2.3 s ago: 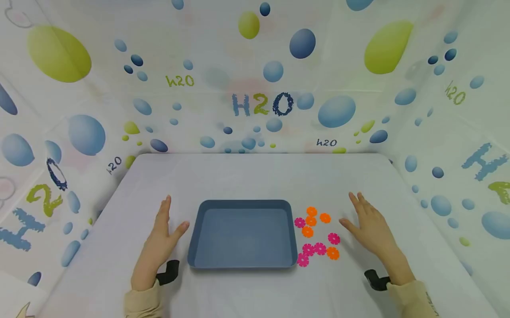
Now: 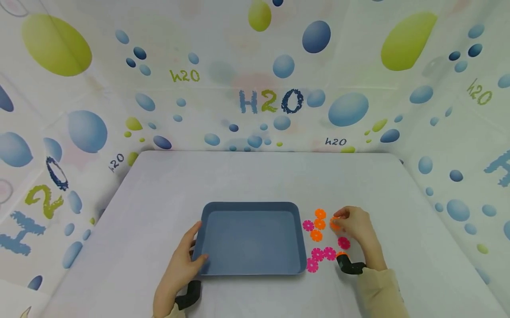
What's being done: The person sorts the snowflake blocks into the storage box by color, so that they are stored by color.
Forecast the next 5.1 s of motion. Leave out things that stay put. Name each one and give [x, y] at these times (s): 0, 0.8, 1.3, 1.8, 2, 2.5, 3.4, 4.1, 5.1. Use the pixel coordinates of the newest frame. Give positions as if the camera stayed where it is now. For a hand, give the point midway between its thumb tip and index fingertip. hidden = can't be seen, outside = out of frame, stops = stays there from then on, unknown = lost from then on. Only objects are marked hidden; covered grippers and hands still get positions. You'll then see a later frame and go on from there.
orange snowflake block: [336, 225] [274, 198] [239, 205] [218, 217] [215, 216] [217, 217] [212, 219] stops
right hand: [328, 220] [272, 193] [237, 200] [217, 212] [215, 213] [215, 214] [217, 206] [284, 183] [316, 210]

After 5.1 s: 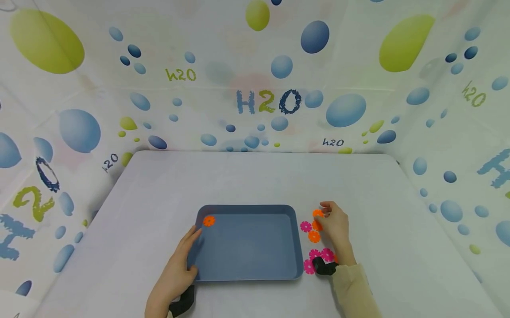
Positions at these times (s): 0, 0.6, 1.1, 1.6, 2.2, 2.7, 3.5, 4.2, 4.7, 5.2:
orange snowflake block: [318, 215] [319, 215] [317, 211] [312, 200] [277, 193] [251, 198] [225, 218] stops
right hand: [313, 211] [313, 211] [314, 207] [310, 195] [275, 189] [249, 194] [221, 212] [221, 215] [221, 214] [231, 197]

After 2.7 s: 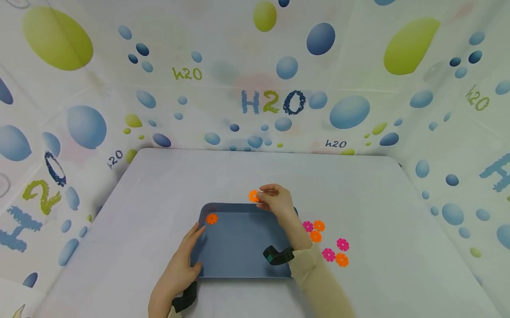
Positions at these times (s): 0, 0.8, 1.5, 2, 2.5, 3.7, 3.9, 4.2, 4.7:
orange snowflake block: [254, 196] [228, 216] stops
right hand: [252, 193] [224, 210] [224, 214] [224, 213] [234, 195] [314, 209] [313, 214] [314, 219] [316, 226]

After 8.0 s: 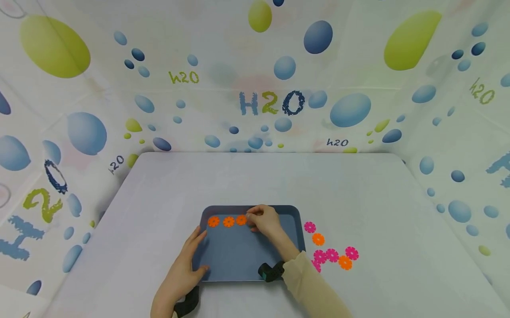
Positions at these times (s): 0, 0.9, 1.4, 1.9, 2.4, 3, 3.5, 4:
orange snowflake block: [319, 239] [319, 239] [319, 239] [319, 239] [318, 238] [319, 234] [313, 214] [287, 210]
right hand: [241, 214] [280, 198] [305, 207] [309, 224] [312, 233] [310, 236] [304, 212] [279, 206]

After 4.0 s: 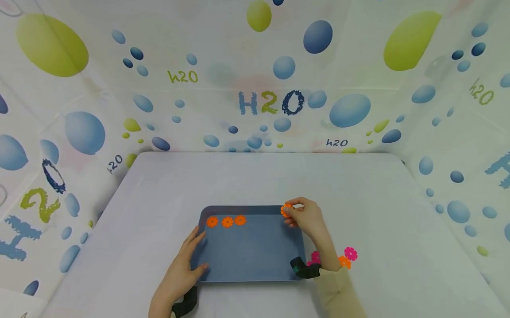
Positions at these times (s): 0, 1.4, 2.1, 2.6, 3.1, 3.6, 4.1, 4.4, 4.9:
orange snowflake block: [286, 210] [250, 221] stops
right hand: [278, 207] [249, 219] [283, 208] [324, 219] [332, 244] [338, 262] stops

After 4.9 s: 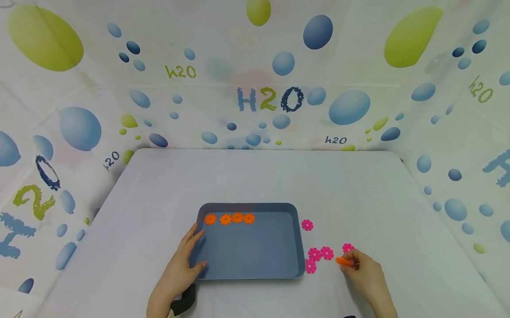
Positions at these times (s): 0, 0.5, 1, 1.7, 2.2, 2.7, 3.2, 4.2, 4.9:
orange snowflake block: [343, 261] [336, 245] [322, 225] [292, 206] [278, 207] [271, 210] [264, 218] [262, 221] [258, 222]
right hand: [337, 264] [332, 246] [319, 222] [291, 202] [276, 204] [268, 208] [261, 213] stops

